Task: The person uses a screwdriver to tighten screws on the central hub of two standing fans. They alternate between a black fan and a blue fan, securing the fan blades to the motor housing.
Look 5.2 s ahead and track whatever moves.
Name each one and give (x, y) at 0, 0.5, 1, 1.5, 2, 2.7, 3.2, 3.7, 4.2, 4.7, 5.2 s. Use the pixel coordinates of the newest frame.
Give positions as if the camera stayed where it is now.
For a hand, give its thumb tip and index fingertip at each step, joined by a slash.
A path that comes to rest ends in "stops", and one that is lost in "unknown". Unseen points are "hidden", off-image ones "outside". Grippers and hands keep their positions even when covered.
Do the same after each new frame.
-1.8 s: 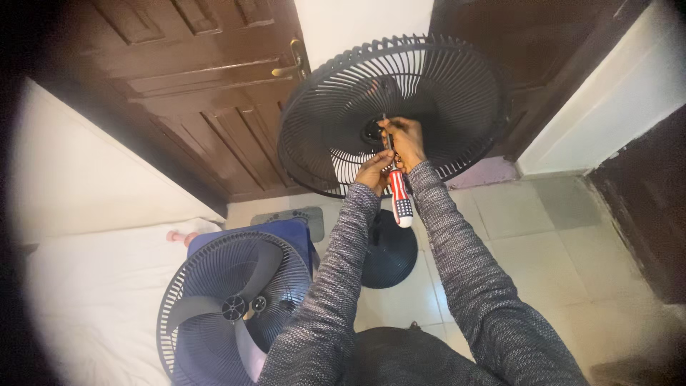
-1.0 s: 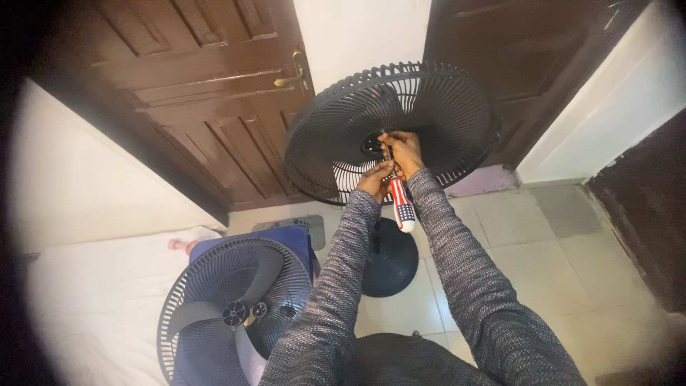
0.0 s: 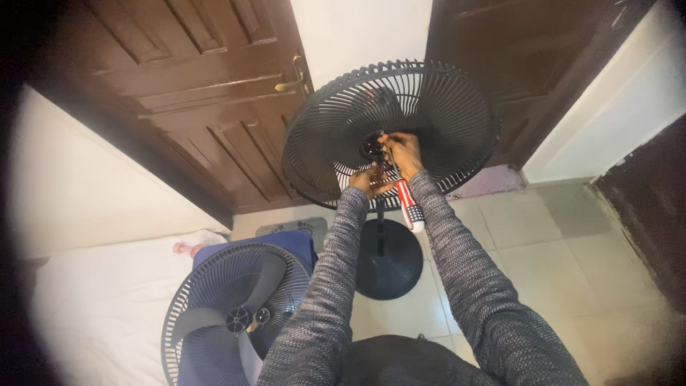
screwdriver with stars-and-stripes handle: (403, 191) (402, 194) (404, 196) (401, 191) (391, 192) (394, 191) (394, 188) (399, 188) (395, 188) (396, 183) (388, 183)
left hand: (376, 165)/(381, 168) (384, 170)/(387, 166) (387, 170)/(382, 168) (394, 171)/(396, 176) (385, 164)/(390, 166) (385, 162)/(388, 163) (386, 159)/(389, 161) (385, 158)/(389, 159) (387, 158)/(389, 158) (386, 155)/(389, 157) (383, 153)/(385, 155)

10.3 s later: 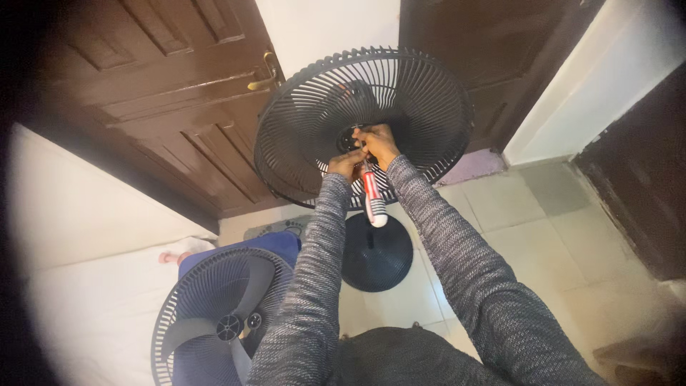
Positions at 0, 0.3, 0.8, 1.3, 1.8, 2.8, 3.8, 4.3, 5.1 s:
screwdriver with stars-and-stripes handle: (370, 184) (373, 185) (374, 191) (375, 194) (371, 193) (376, 173) (376, 177) (385, 181) (392, 200)
right hand: (357, 133)/(354, 136) (358, 134)/(353, 139) (358, 136)/(354, 141) (364, 141)/(357, 147) (366, 180)/(368, 176) (385, 169)/(370, 173) (386, 172)/(370, 180) (390, 175)/(376, 188) (390, 201)/(380, 198)

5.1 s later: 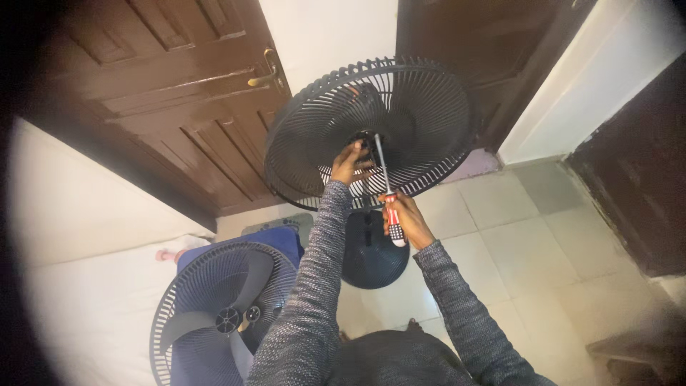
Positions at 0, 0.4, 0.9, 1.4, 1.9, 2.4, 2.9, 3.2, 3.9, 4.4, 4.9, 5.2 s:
screwdriver with stars-and-stripes handle: (390, 200) (381, 193) (382, 192) (378, 187) (380, 187) (381, 189) stops
left hand: (358, 143)/(361, 143) (366, 147)/(361, 134) (366, 149)/(361, 135) (363, 144)/(358, 132) (365, 143)/(361, 132) (366, 142)/(361, 132) (366, 152)/(362, 143) (367, 158)/(363, 143) stops
right hand: (389, 201)/(379, 199) (381, 195)/(375, 174) (381, 195)/(377, 174) (379, 186)/(370, 171) (381, 184)/(372, 171) (382, 188)/(375, 171) (382, 190)/(375, 173) (383, 190)/(376, 174) (382, 192)/(375, 174) (384, 193)/(373, 175) (390, 193)/(376, 174) (389, 194)/(376, 176)

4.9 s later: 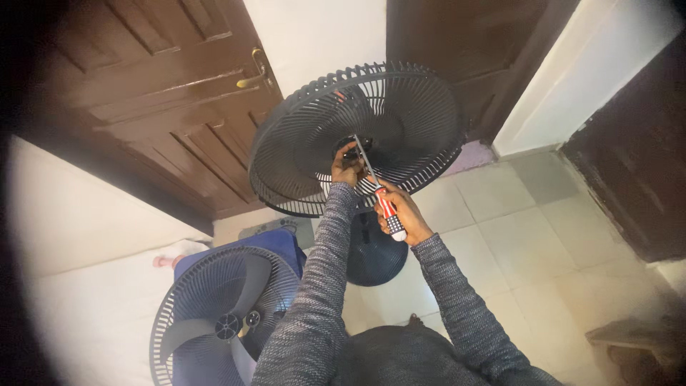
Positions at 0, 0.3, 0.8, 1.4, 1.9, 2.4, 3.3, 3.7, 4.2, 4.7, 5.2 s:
screwdriver with stars-and-stripes handle: (381, 194) (380, 194) (380, 194) (380, 194) (379, 192) (378, 189) (379, 189) (372, 192) (374, 179) (370, 173) (374, 171)
left hand: (363, 162)/(354, 147) (363, 162)/(356, 146) (361, 163)/(353, 148) (361, 161)/(353, 146) (362, 161)/(354, 144) (361, 162)/(352, 144) (363, 160)/(355, 140) (356, 150)/(355, 140) (368, 151)/(370, 155) (361, 148)/(370, 148) (368, 153)/(376, 150)
right hand: (385, 195)/(371, 176) (384, 196)/(371, 178) (384, 196)/(370, 177) (385, 196)/(371, 176) (385, 194)/(371, 175) (375, 192)/(373, 170) (378, 191)/(378, 165) (364, 185)/(359, 180) (379, 169)/(366, 172) (375, 183)/(373, 166) (382, 180)/(377, 171)

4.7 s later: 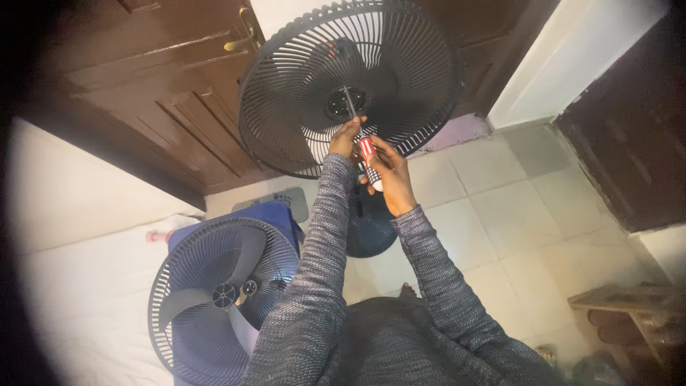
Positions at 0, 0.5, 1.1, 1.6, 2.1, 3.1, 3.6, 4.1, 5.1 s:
screwdriver with stars-and-stripes handle: (366, 146) (370, 144) (375, 147) (370, 170) (311, 203) (291, 257) (285, 266) (280, 253) (280, 253)
left hand: (355, 120)/(365, 119) (363, 124)/(372, 121) (361, 124)/(360, 116) (355, 128)/(356, 112) (263, 187)/(269, 185) (285, 295)/(287, 293) (306, 299)/(293, 302) (281, 280)/(265, 280) (278, 282)/(265, 280)
right hand: (371, 156)/(368, 138) (378, 153)/(372, 143) (378, 161)/(379, 147) (375, 180)/(374, 172) (320, 210)/(314, 192) (282, 241)/(279, 234) (274, 249)/(273, 243) (269, 268)/(265, 267) (270, 270)/(265, 270)

